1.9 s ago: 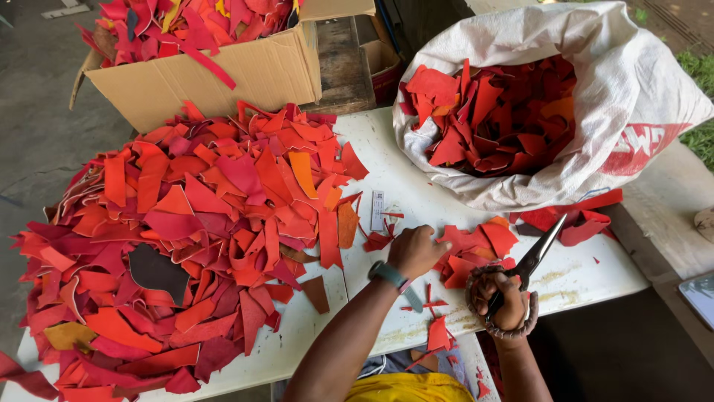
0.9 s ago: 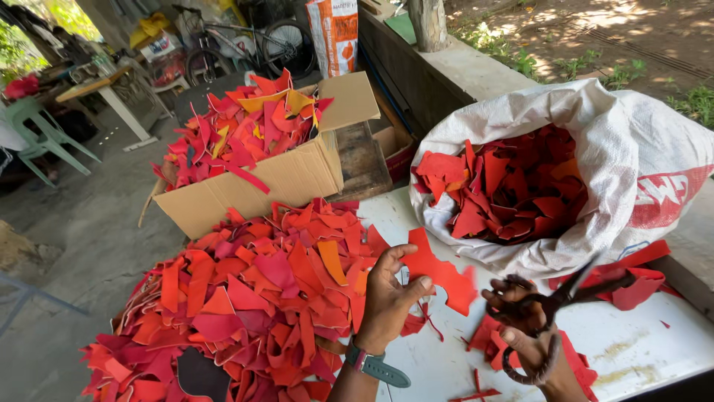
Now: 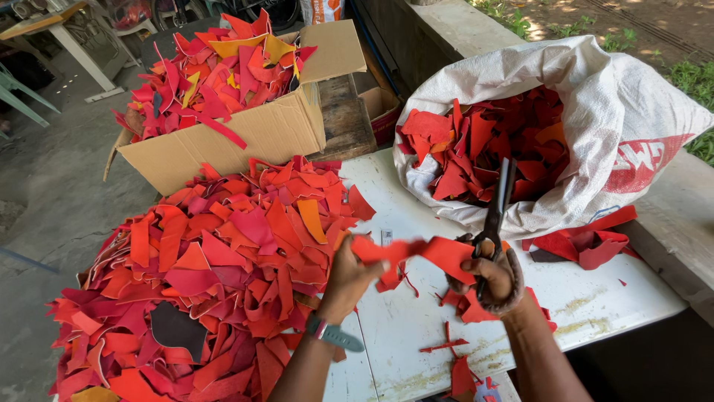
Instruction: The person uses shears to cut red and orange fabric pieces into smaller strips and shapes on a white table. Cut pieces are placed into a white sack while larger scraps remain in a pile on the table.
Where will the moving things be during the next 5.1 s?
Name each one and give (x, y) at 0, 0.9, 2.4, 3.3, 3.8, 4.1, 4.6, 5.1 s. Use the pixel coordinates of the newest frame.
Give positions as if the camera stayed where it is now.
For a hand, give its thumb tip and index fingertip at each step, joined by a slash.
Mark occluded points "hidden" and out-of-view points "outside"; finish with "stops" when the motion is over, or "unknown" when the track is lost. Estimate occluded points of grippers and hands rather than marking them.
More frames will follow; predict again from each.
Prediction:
large black shears: (490, 238) (463, 270) (413, 324) (418, 303) (421, 300) (426, 305) (458, 307) (462, 335)
large jagged red fabric piece: (411, 250) (412, 284) (367, 227) (377, 224) (387, 237) (382, 239) (264, 207) hidden
left hand: (387, 260)/(371, 235) (407, 255)/(394, 264) (354, 223)/(350, 205) (387, 246)/(384, 217) (397, 261)/(394, 232) (393, 260)/(390, 232) (269, 214)/(255, 194) (249, 227)/(233, 212)
right hand: (469, 269)/(477, 265) (434, 308)/(429, 284) (408, 348)/(400, 338) (405, 319)/(406, 327) (407, 313)/(408, 319) (411, 313)/(415, 330) (442, 312)/(444, 330) (438, 344)/(427, 346)

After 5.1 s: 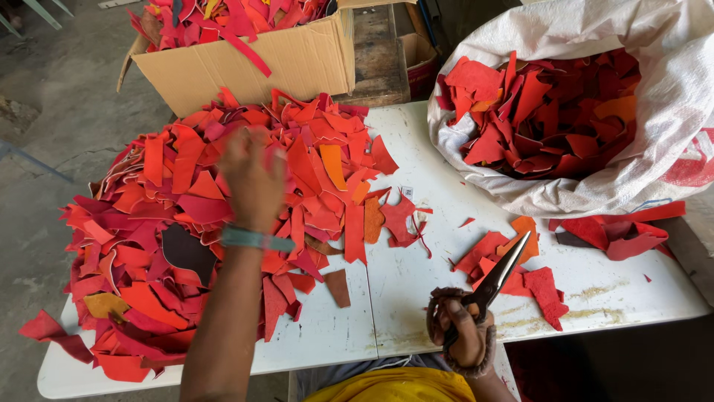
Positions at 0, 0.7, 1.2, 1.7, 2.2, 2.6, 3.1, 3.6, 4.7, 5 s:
large black shears: (480, 299) (493, 214) (551, 250) (495, 250) (432, 288) (438, 265) (442, 266) (441, 265) (540, 277) (554, 279)
small angular red fabric offcut: (398, 218) (432, 228) (443, 227) (430, 215) (411, 187) (419, 198) (424, 202) (426, 214) hidden hidden
left hand: (279, 152)/(265, 133) (431, 261)/(434, 247) (431, 226)/(428, 227) (417, 203)/(418, 210) (407, 191)/(404, 165) (424, 215)/(420, 184) (430, 216)/(428, 183) (431, 230)/(430, 199) (290, 171)/(265, 132) (466, 239)/(463, 214)
right hand: (453, 303)/(441, 303) (479, 227)/(475, 243) (521, 256)/(515, 270) (470, 258)/(465, 270) (422, 312)/(418, 314) (423, 284)/(421, 274) (428, 279)/(427, 288) (427, 279)/(426, 288) (514, 284)/(502, 291) (531, 283)/(521, 298)

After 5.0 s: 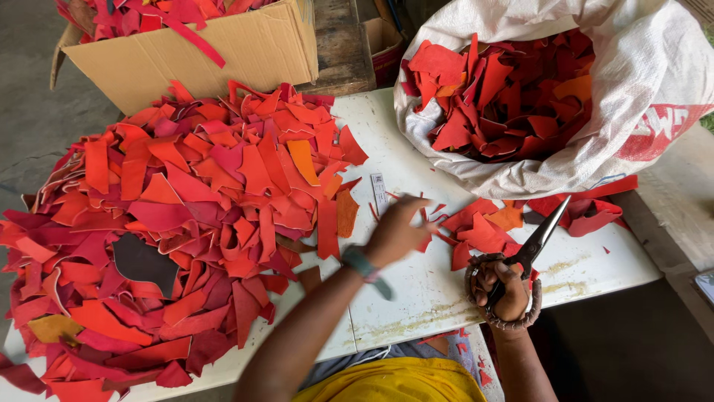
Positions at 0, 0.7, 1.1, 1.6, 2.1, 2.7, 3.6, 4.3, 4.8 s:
large black shears: (523, 259) (514, 255) (471, 236) (468, 246) (517, 252) (550, 255) (493, 230) (475, 236) (472, 235)
tapered red fabric strip: hidden (416, 202) (401, 210) (394, 215) (290, 161) (247, 159) stops
notched red fabric piece: (485, 234) (485, 234) (485, 234) (485, 234) (485, 234) (485, 234) (421, 219) (410, 225) (406, 221)
left hand: (437, 227)/(433, 202) (404, 175)/(404, 168) (395, 192)/(394, 162) (394, 184)/(390, 157) (281, 141)/(276, 115) (470, 219)/(455, 213) (398, 222)/(385, 185) (386, 209)/(381, 189) (409, 242)/(401, 213)
right hand: (502, 266)/(493, 280) (481, 259)/(476, 268) (423, 257)/(430, 249) (421, 265)/(426, 260) (475, 263)/(475, 259) (518, 261)/(507, 260) (436, 242)/(437, 242) (427, 254)/(427, 249) (425, 253)/(425, 249)

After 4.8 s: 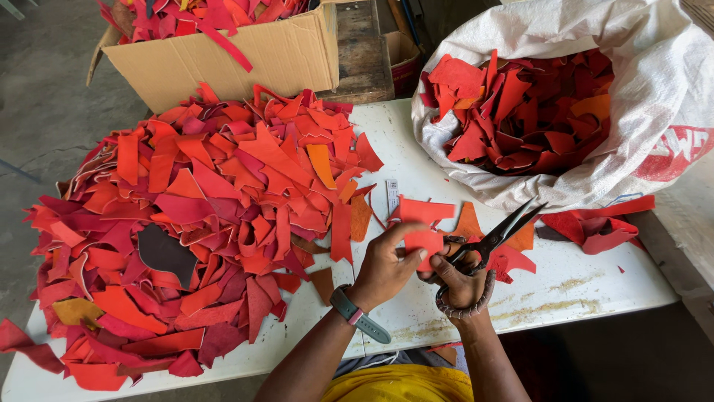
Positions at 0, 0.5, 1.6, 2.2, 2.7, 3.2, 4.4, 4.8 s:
large black shears: (486, 245) (429, 272) (437, 278) (448, 271) (449, 263) (458, 259) (528, 264) (513, 249)
notched red fabric piece: (422, 227) (413, 189) (426, 234) (433, 242) (422, 235) hidden hidden hidden
bunch of small red trimmings: hidden hidden hidden hidden hidden (407, 216) (425, 226) (433, 294)
left hand: (424, 248)/(418, 219) (414, 218)/(413, 186) (428, 235)/(428, 203) (437, 254)/(436, 221) (422, 235)/(418, 206) (376, 288)/(383, 256) (413, 218)/(420, 200) (428, 298)/(437, 285)
right hand: (439, 260)/(439, 256) (418, 293)/(412, 286) (420, 287)/(417, 289) (427, 283)/(427, 292) (429, 279)/(432, 300) (439, 267)/(441, 288) (503, 271)/(499, 287) (493, 250)/(490, 263)

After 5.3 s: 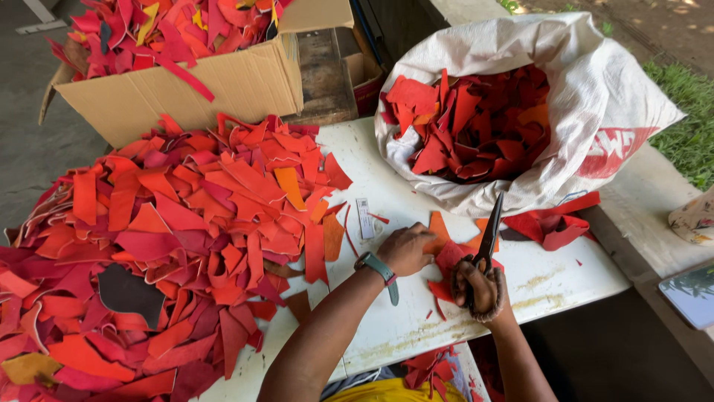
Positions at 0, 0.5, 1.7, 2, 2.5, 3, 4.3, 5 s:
large black shears: (484, 255) (479, 256) (427, 283) (403, 277) (401, 270) (405, 271) (476, 273) (420, 282)
pointed orange fabric piece: (437, 232) (408, 231) (355, 211) (353, 200) (366, 209) (368, 207) (229, 187) (229, 187)
scalloped red fabric piece: hidden hidden (400, 243) (400, 243) (400, 243) (400, 243) (404, 226) (350, 208)
left hand: (429, 258)/(432, 236) (387, 234)/(384, 238) (364, 221)/(361, 199) (367, 215)/(359, 186) (380, 226)/(374, 195) (382, 225)/(376, 194) (406, 246)/(408, 228) (353, 213)/(350, 183)
right hand: (465, 262)/(463, 281) (461, 260)/(455, 275) (413, 304)/(411, 304) (396, 308)/(388, 295) (389, 293)/(386, 283) (392, 287)/(399, 302) (457, 278)/(452, 292) (406, 299)/(401, 305)

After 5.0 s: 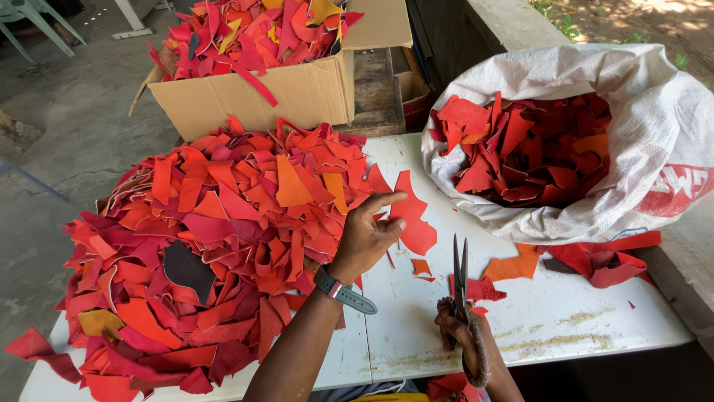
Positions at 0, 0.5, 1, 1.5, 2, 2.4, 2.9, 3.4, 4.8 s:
large black shears: (461, 301) (438, 296) (442, 305) (443, 294) (450, 295) (450, 298) (454, 295) (452, 288) (542, 293)
scalloped red fabric piece: (411, 216) (417, 227) (425, 233) (431, 238) (440, 251) (440, 256) (441, 260) (443, 268) hidden
left hand: (405, 223)/(405, 195) (420, 243)/(417, 209) (427, 248)/(428, 210) (432, 257)/(435, 218) (435, 257)/(441, 224) (437, 264)/(442, 229) (437, 268)/(443, 232) (442, 279)/(445, 240) (407, 290)/(412, 285)
right hand: (445, 316)/(439, 321) (423, 314)/(420, 310) (428, 315)/(425, 327) (430, 309)/(427, 313) (431, 305)/(427, 309) (433, 305)/(430, 316) (434, 301)/(431, 310) (431, 298)/(435, 310) (525, 279)/(518, 289)

